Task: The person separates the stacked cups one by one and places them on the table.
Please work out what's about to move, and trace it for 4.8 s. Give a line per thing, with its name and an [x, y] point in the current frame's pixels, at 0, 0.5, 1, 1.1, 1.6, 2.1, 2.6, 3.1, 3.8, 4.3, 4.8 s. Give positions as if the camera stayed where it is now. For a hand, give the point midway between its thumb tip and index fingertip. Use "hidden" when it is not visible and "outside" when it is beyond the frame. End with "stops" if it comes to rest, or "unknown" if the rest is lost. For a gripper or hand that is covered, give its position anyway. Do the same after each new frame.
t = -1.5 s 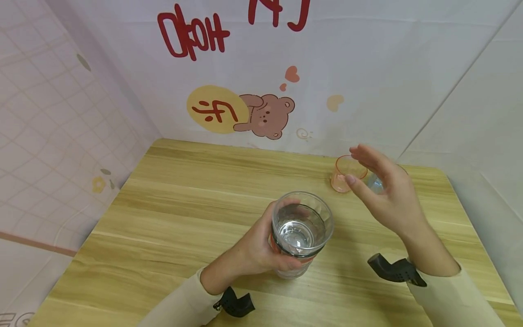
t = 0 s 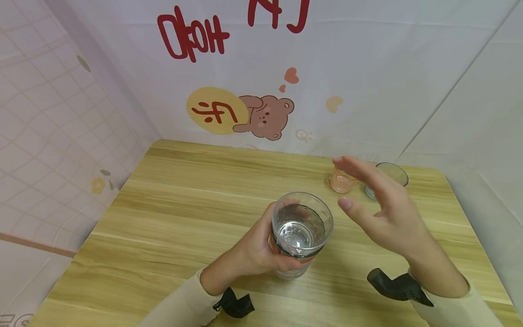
right hand: [341, 179] [340, 183] [335, 190] [334, 192] [328, 197] [320, 206] [313, 213] [305, 216] [298, 219] [296, 218] [297, 214]

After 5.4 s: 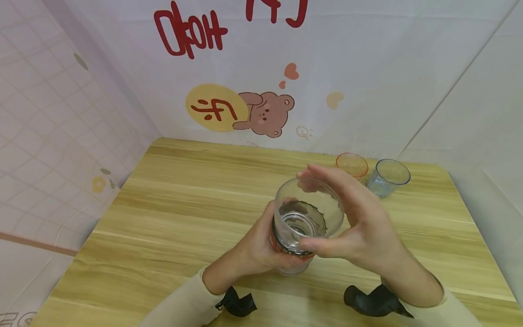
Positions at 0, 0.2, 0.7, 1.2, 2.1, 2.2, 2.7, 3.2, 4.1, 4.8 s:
clear colorless plastic cup: [306, 214] [309, 210] [324, 198] [335, 184] [342, 165] [342, 164] [337, 161] [333, 160] [327, 163] [323, 165]
right hand: [306, 205] [309, 201] [327, 190] [339, 174] [344, 150] [345, 148] [340, 147] [334, 151] [327, 151] [323, 152]

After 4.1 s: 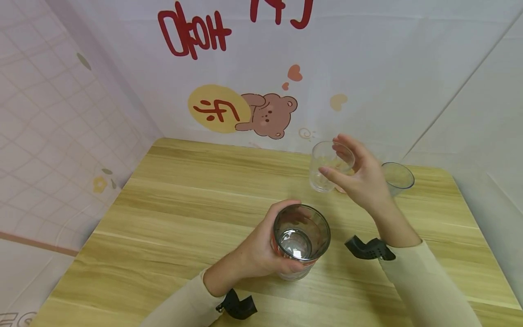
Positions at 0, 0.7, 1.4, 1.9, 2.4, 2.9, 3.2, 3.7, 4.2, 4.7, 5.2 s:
clear colorless plastic cup: [330, 165] [326, 167] [323, 168] [320, 168] [317, 167] stops
right hand: [330, 153] [326, 154] [324, 155] [321, 155] [318, 155] [316, 156] [314, 158] [313, 158] [316, 158] [325, 162] [334, 165]

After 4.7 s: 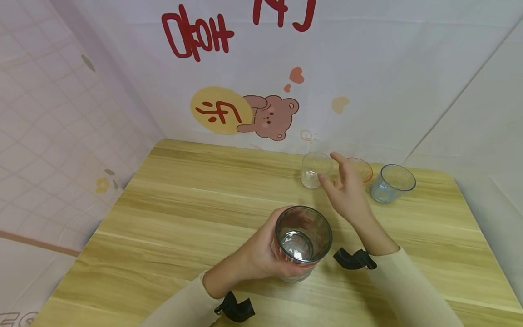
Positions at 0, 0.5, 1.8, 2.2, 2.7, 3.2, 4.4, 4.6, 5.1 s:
right hand: [327, 163] [335, 166] [328, 198] [324, 207] [321, 217] [317, 224] [306, 230] stops

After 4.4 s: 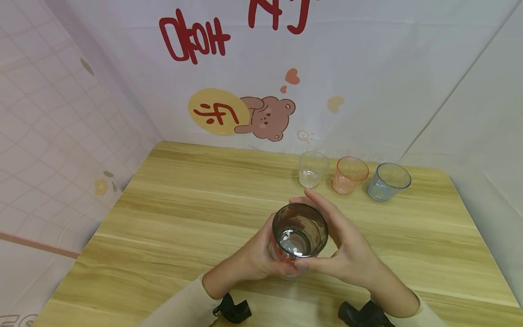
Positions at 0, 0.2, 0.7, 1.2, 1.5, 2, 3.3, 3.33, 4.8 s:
dark smoky gray plastic cup: [299, 233] [299, 234] [299, 234] [299, 233] [298, 234] [300, 231] [331, 218] [332, 218] [369, 209]
right hand: [302, 227] [303, 227] [302, 227] [299, 232] [298, 232] [299, 229] [336, 214] [337, 213] [374, 206]

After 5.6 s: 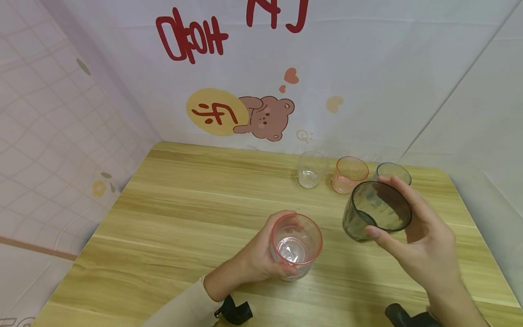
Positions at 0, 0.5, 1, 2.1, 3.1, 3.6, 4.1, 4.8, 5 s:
dark smoky gray plastic cup: [377, 211] [381, 210] [384, 211] [393, 213] stops
right hand: [382, 206] [385, 204] [386, 203] [395, 203] [403, 204] [405, 205] [405, 205] [407, 207] [411, 207]

